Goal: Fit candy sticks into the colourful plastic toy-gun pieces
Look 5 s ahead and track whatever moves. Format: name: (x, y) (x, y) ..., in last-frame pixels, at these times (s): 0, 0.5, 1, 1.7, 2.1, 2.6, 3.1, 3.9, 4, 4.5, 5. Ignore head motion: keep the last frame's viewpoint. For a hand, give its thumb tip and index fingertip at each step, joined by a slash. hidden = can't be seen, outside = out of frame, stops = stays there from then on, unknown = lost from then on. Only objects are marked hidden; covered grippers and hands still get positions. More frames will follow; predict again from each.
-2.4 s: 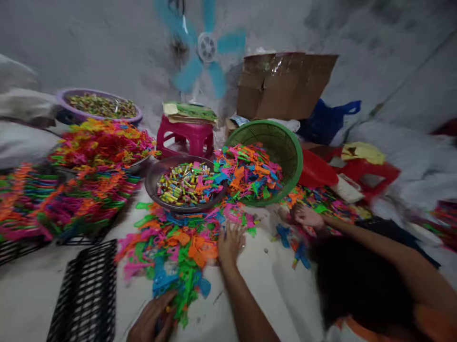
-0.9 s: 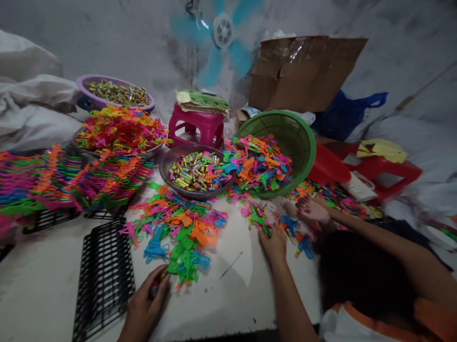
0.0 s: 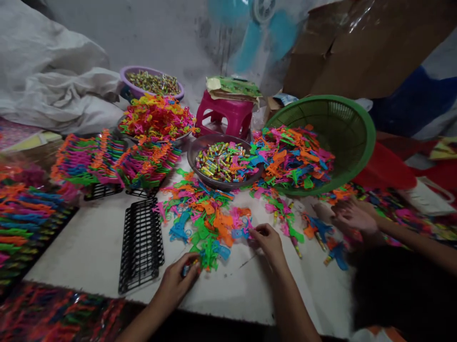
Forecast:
small bunch of candy sticks: (189, 269) (193, 263) (193, 263) (194, 269) (200, 268) (189, 267) (189, 278) (195, 266) (195, 267) (189, 268) (190, 270)
blue toy gun with pink trigger: (244, 231) (256, 236) (265, 246) (221, 259) (222, 256) (273, 239) (291, 236) (291, 236) (291, 236) hidden hidden
blue plastic toy gun: hidden hidden hidden hidden hidden (227, 243) (233, 235) (218, 254) (216, 254) (296, 228) (295, 235)
left hand: (198, 262)/(200, 256) (204, 262)/(204, 253) (199, 249)/(203, 243) (209, 262)/(211, 257) (211, 270)/(215, 256) (203, 259)/(206, 255) (199, 260)/(203, 248) (208, 263)/(209, 254) (208, 265)/(209, 256) (201, 266)/(197, 241) (196, 262)/(195, 252)
right hand: (252, 227)/(256, 229) (252, 228)/(262, 227) (266, 250)/(267, 245) (220, 254)/(216, 256) (223, 254)/(219, 259) (275, 237)/(277, 242) (232, 241)/(230, 249) (219, 259)/(218, 269) (216, 261)/(215, 270) (285, 227)/(295, 223) (237, 229)/(239, 223)

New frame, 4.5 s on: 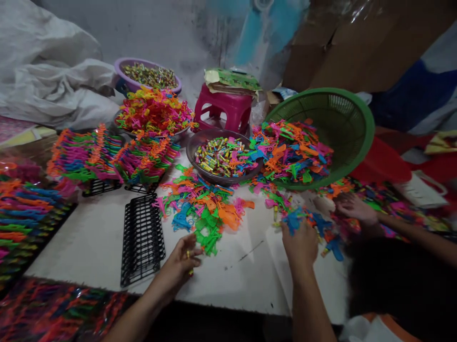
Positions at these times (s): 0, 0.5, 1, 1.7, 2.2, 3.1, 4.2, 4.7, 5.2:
small bunch of candy sticks: (189, 261) (191, 263) (197, 256) (200, 257) (200, 248) (202, 251) hidden hidden hidden
orange plastic toy gun: hidden (231, 221) (241, 229) (219, 246) (215, 245) (212, 238) hidden hidden hidden
left hand: (201, 259)/(197, 235) (196, 255)/(195, 246) (203, 249)/(202, 236) (203, 250)/(207, 240) (199, 246)/(191, 246) (206, 250)/(210, 250) unknown
right hand: (282, 220)/(292, 216) (236, 223)/(237, 218) (254, 229)/(248, 222) (223, 239)/(221, 249) (218, 241)/(214, 246) (212, 245)/(209, 250) (206, 164)/(202, 152) unknown

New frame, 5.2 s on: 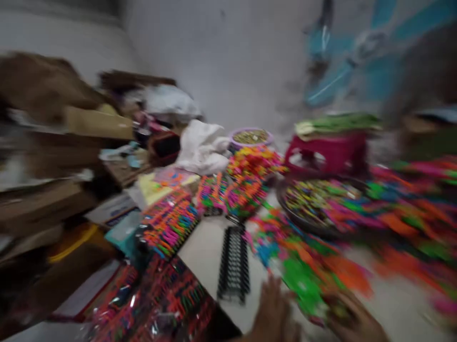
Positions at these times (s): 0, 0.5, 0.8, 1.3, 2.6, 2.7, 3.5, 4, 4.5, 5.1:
handful of foil-wrapped candy sticks: (339, 311) (328, 336) outside outside outside outside (340, 341) (306, 336) (303, 337) (301, 332)
left hand: (303, 341)/(301, 304) outside/(308, 318) (300, 322)/(306, 321) (292, 308)/(298, 313) (306, 332)/(314, 308) outside/(328, 328) (306, 341)/(309, 337) outside outside outside
right hand: (325, 319)/(321, 307) (321, 339)/(329, 310) outside/(352, 327) outside outside/(315, 341) outside/(311, 339) outside/(346, 329) outside/(324, 332) outside/(315, 332) outside/(314, 328)

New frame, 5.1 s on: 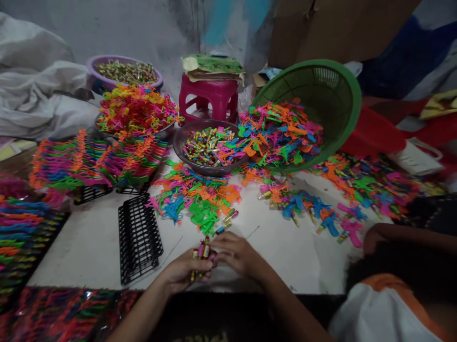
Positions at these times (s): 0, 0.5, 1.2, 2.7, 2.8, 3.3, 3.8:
handful of foil-wrapped candy sticks: (201, 256) (195, 250) (195, 249) (191, 246) (191, 247) (192, 251) (196, 249)
left hand: (212, 262)/(214, 255) (203, 244)/(204, 240) (202, 243)/(201, 238) (194, 237)/(198, 234) (195, 237)/(200, 232) (195, 238)/(196, 235) (204, 238)/(206, 236)
right hand: (217, 251)/(210, 245) (225, 236)/(222, 234) (205, 253)/(199, 248) (201, 250)/(198, 235) (200, 249)/(197, 234) (209, 240)/(207, 239) (221, 236)/(214, 229)

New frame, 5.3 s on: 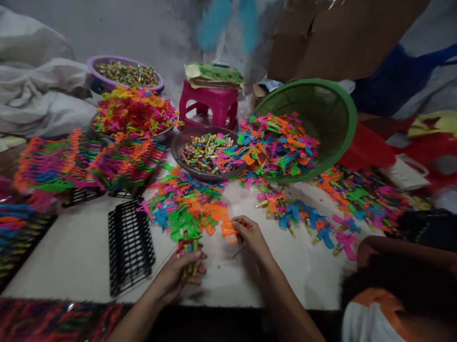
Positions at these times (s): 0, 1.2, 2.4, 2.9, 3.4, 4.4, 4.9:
handful of foil-wrapped candy sticks: (189, 256) (180, 255) (183, 256) (181, 255) (175, 255) (185, 250) (190, 254)
orange plastic toy gun: (230, 230) (212, 247) (264, 196) hidden hidden hidden hidden
green plastic toy gun: hidden hidden hidden (238, 188) (239, 189) (220, 244) (215, 246)
left hand: (200, 253)/(200, 247) (195, 256)/(195, 248) (190, 257)/(187, 250) (191, 256)/(188, 249) (189, 255)/(182, 247) (202, 253)/(196, 246) (204, 259)/(202, 249)
right hand: (234, 220)/(232, 222) (207, 243)/(199, 245) (260, 189)/(262, 185) (251, 208)/(252, 201) (240, 198)/(240, 193) (214, 235)/(212, 239) (211, 239)/(208, 241)

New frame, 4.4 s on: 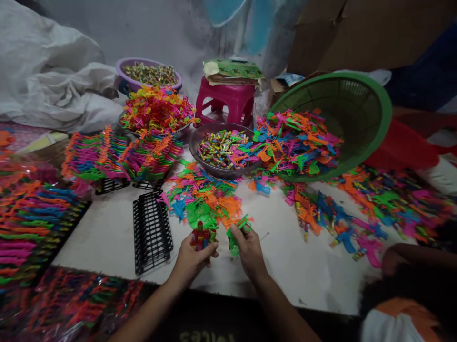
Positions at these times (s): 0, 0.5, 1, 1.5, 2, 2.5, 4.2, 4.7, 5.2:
handful of foil-wrapped candy sticks: (203, 238) (207, 243) (209, 246) (202, 238) (200, 236) (208, 247) (209, 236) (193, 234) (189, 235)
green plastic toy gun: (236, 235) (233, 236) (232, 238) (290, 217) (290, 211) stops
orange plastic toy gun: hidden hidden hidden hidden (225, 216) (228, 228) (230, 224) (286, 210) (283, 207)
left hand: (219, 242)/(213, 236) (221, 248)/(218, 239) (221, 255)/(220, 247) (218, 246)/(213, 240) (214, 240)/(208, 232) (217, 251)/(215, 241) (222, 240)/(217, 233) (208, 233)/(204, 230) (203, 232)/(199, 229)
right hand: (231, 227)/(228, 231) (227, 230)/(224, 232) (228, 232)/(222, 230) (283, 212)/(289, 216) (231, 218)/(235, 225) (219, 232)/(220, 243) (229, 232)/(229, 241) (268, 212)/(275, 210) (226, 230)/(222, 224)

